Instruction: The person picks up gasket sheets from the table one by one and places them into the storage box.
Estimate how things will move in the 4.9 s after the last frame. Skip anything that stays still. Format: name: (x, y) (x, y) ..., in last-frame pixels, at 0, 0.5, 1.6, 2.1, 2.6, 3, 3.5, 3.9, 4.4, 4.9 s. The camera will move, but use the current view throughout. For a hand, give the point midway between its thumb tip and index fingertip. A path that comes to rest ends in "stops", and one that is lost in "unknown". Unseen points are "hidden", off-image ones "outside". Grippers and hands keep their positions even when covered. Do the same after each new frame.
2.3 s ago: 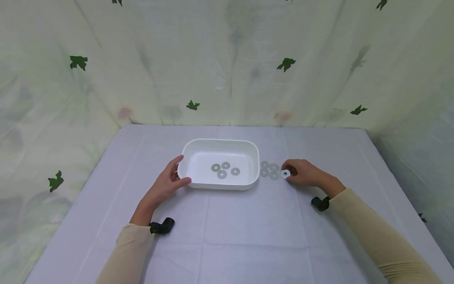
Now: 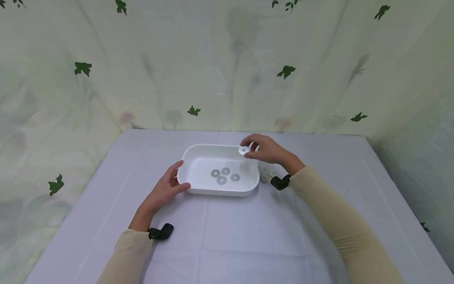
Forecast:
gray ring gasket: (244, 150) (238, 150) (236, 165) stops
right hand: (236, 151) (231, 151) (242, 148) (259, 160) (270, 169) (266, 173) stops

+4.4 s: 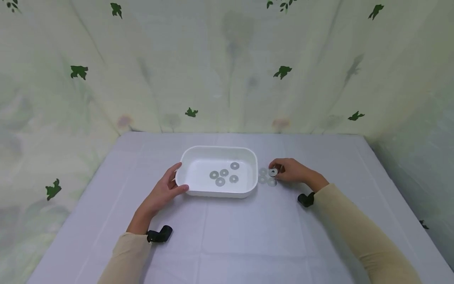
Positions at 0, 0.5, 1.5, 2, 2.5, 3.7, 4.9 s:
gray ring gasket: (273, 172) (273, 172) (278, 150) (278, 143) (270, 139) (245, 149) (246, 151)
right hand: (267, 174) (266, 173) (269, 153) (269, 144) (263, 141) (237, 150) (237, 153)

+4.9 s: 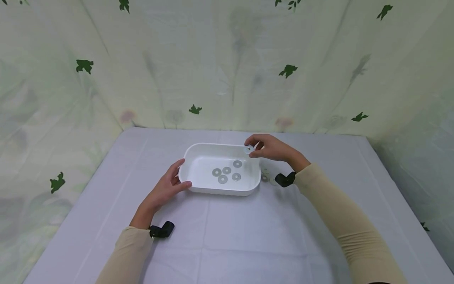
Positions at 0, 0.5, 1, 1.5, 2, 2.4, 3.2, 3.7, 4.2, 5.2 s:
gray ring gasket: (249, 150) (250, 151) (247, 167) stops
right hand: (240, 151) (242, 152) (248, 152) (264, 160) (270, 166) (269, 176) (267, 181) (268, 180) (268, 180) (267, 176)

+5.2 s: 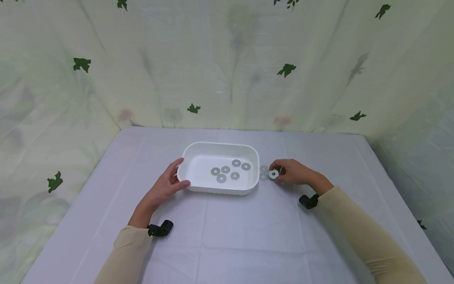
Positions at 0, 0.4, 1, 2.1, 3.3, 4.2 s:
gray ring gasket: (273, 174) (273, 156) (268, 138) (229, 138) (222, 144) (224, 164)
right hand: (266, 175) (265, 158) (260, 139) (220, 140) (216, 145) (233, 141)

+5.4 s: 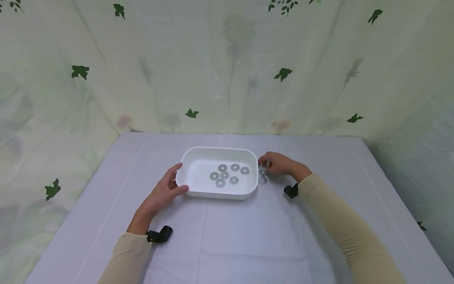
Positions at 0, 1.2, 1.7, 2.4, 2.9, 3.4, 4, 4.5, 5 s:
gray ring gasket: (262, 172) (266, 165) (265, 156) (253, 164) (248, 171) (244, 183) stops
right hand: (256, 168) (259, 165) (257, 158) (245, 166) (239, 173) (245, 161) (256, 177) (255, 180) (253, 180)

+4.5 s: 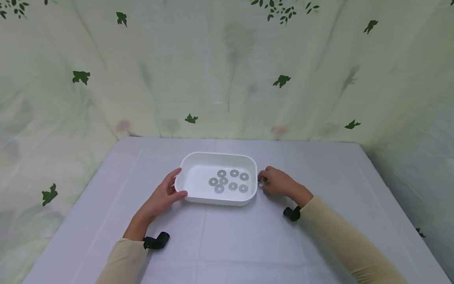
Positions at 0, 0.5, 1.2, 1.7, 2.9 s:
gray ring gasket: (261, 184) (261, 184) (264, 173) (259, 157) (213, 166)
right hand: (255, 185) (253, 185) (257, 173) (251, 159) (206, 168)

